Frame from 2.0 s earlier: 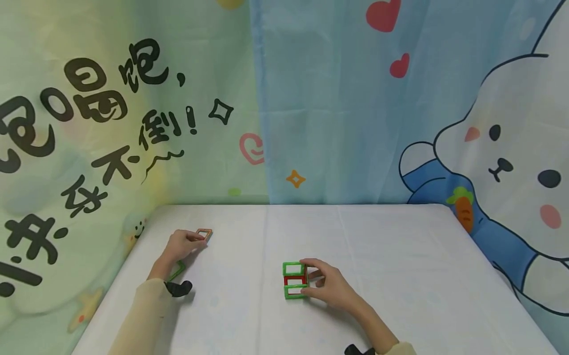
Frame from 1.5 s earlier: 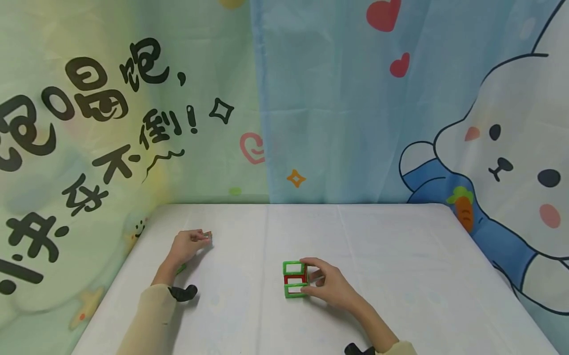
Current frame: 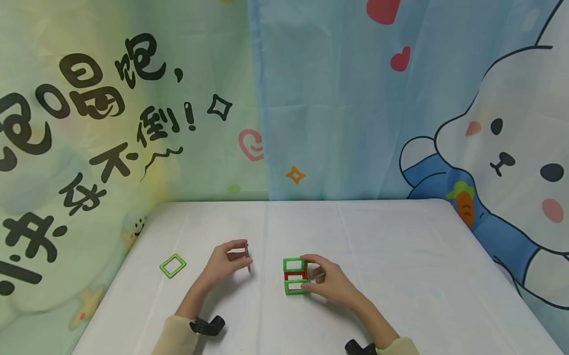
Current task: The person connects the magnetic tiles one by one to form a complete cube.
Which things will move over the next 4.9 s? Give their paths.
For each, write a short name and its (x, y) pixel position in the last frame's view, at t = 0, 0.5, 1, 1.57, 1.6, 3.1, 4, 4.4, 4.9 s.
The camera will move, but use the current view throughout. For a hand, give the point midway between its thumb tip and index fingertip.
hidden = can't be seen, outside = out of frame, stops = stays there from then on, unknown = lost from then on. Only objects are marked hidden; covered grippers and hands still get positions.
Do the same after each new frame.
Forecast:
orange square magnetic tile: (248, 257) (267, 270) (277, 274) (281, 277) stops
left hand: (271, 245) (288, 259) (298, 262) (302, 266) (303, 266) (306, 268) (306, 269) (277, 254) (220, 249)

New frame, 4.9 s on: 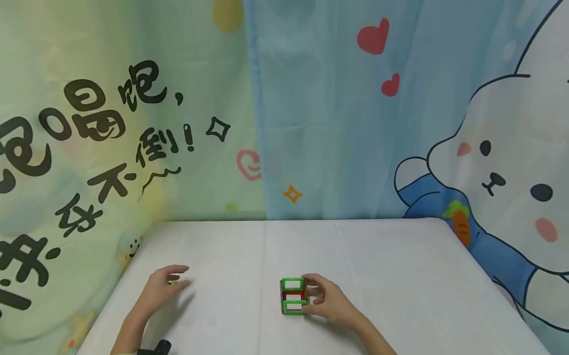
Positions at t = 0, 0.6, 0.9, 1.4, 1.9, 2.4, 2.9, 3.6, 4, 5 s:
light green square magnetic tile: (172, 283) (168, 288) (167, 287) (169, 288) (181, 276) (206, 268) (235, 273) (262, 276) (274, 279) (293, 286)
left hand: (216, 268) (189, 275) (192, 278) (194, 280) (204, 271) (229, 264) (256, 267) (282, 272) (292, 275) (311, 279)

